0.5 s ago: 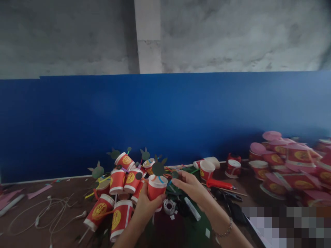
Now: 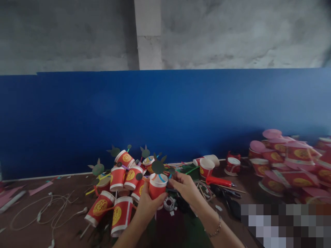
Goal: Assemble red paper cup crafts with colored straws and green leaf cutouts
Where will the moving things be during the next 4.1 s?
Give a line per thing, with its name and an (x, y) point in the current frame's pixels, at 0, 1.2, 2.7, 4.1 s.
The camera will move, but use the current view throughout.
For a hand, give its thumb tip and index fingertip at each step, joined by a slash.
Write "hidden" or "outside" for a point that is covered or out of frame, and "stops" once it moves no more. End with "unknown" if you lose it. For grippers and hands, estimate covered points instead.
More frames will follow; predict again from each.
red paper cup craft with blue straw and green cutouts: (157, 186) (143, 163) (143, 171) (143, 171)
plain red paper cup with yellow emblem: (206, 167) (206, 167) (207, 165) (158, 206)
left hand: (164, 191)/(154, 177) (176, 219)/(174, 225) (165, 206)/(167, 221) (162, 210)/(156, 194)
right hand: (167, 179)/(169, 182) (143, 167)/(149, 160) (204, 163)/(206, 159) (190, 199)/(179, 190)

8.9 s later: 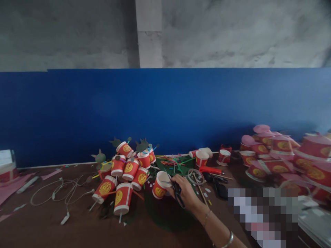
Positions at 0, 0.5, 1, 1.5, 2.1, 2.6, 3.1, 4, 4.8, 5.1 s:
plain red paper cup with yellow emblem: (161, 185) (154, 183) (157, 180) (156, 180) (156, 178) (157, 180) (157, 179) (157, 179) (159, 180) (160, 179)
black-handled scissors: (177, 192) (183, 182) (182, 188) (179, 192) (179, 192) (178, 192) (176, 192) (177, 193) stops
right hand: (169, 188)/(171, 187) (176, 177)/(172, 181) (174, 179)/(171, 178) (171, 186)/(165, 178) (169, 187)/(168, 196) (166, 189)/(164, 195) (169, 193)/(168, 199) (169, 189)/(166, 197) (170, 187)/(168, 196) (173, 187)/(170, 190)

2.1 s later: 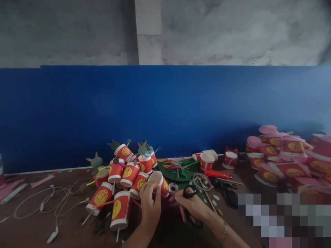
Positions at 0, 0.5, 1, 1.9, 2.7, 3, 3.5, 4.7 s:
left hand: (157, 187)/(159, 188) (158, 188)/(161, 187) (159, 189)/(163, 187) (160, 189)/(165, 187) (163, 190)/(166, 189) (163, 189)/(164, 192) (164, 190)/(167, 190) (161, 191)/(153, 176)
right hand: (174, 194)/(173, 205) (171, 196)/(169, 204) (174, 201)/(173, 208) (174, 196)/(171, 206) (176, 195)/(173, 205) (178, 194)/(175, 198) (177, 193)/(172, 201) (181, 183)/(172, 187)

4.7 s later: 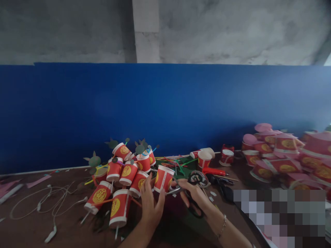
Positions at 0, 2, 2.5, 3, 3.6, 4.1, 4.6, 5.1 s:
plain red paper cup with yellow emblem: (163, 180) (154, 183) (165, 192) (169, 191) (162, 187) stops
black-handled scissors: (186, 193) (182, 201) (191, 196) (194, 191) (186, 190) (181, 190) stops
long wooden stick: (206, 195) (206, 195) (206, 195) (206, 195) (206, 195) (202, 194) (198, 193) (193, 192)
left hand: (160, 189)/(151, 174) (152, 187)/(143, 179) (157, 190)/(153, 176) (171, 199)/(160, 176) (167, 192)/(157, 178) (169, 193)/(161, 179) (169, 194)/(159, 178) (171, 194)/(162, 180)
right hand: (179, 180)/(171, 185) (175, 199)/(173, 202) (171, 193)/(170, 195) (172, 186)/(178, 196) (183, 191)/(180, 182) (200, 186)/(197, 184) unknown

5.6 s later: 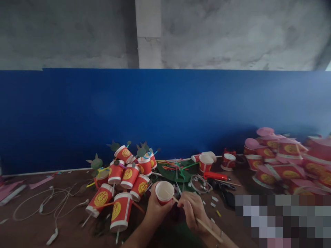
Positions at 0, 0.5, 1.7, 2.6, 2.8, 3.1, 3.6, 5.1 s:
plain red paper cup with yellow emblem: (164, 193) (165, 193) (164, 194) (175, 204) (165, 193) (177, 204) (167, 195) (161, 191)
long wooden stick: (195, 218) (195, 218) (193, 225) (188, 221) (174, 203) (180, 213) (166, 199) (195, 206)
left hand: (171, 200)/(164, 184) (172, 201)/(164, 184) (172, 201)/(163, 183) (180, 211)/(175, 194) (172, 200)/(163, 184) (181, 215)/(177, 192) (175, 202)/(166, 184) (171, 198)/(167, 191)
right hand: (185, 201)/(180, 209) (182, 199)/(178, 208) (180, 201)/(174, 212) (176, 200)/(173, 209) (175, 206)/(173, 204) (179, 183)/(175, 190) (180, 181)/(178, 185) (185, 203)/(180, 202)

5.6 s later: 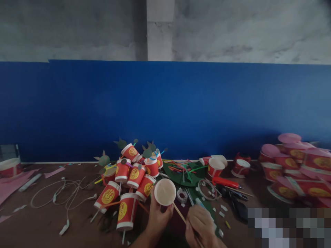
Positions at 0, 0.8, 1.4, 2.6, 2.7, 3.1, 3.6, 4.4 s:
long wooden stick: (185, 221) (183, 223) (183, 222) (182, 222) (182, 222) (182, 222) (184, 221) (196, 219)
right hand: (188, 221)/(192, 233) (184, 219)/(189, 235) (184, 218)/(188, 235) (183, 217)/(185, 233) (183, 217)/(185, 233) (183, 216)/(185, 232) (181, 210)/(182, 226) (182, 201)/(185, 219)

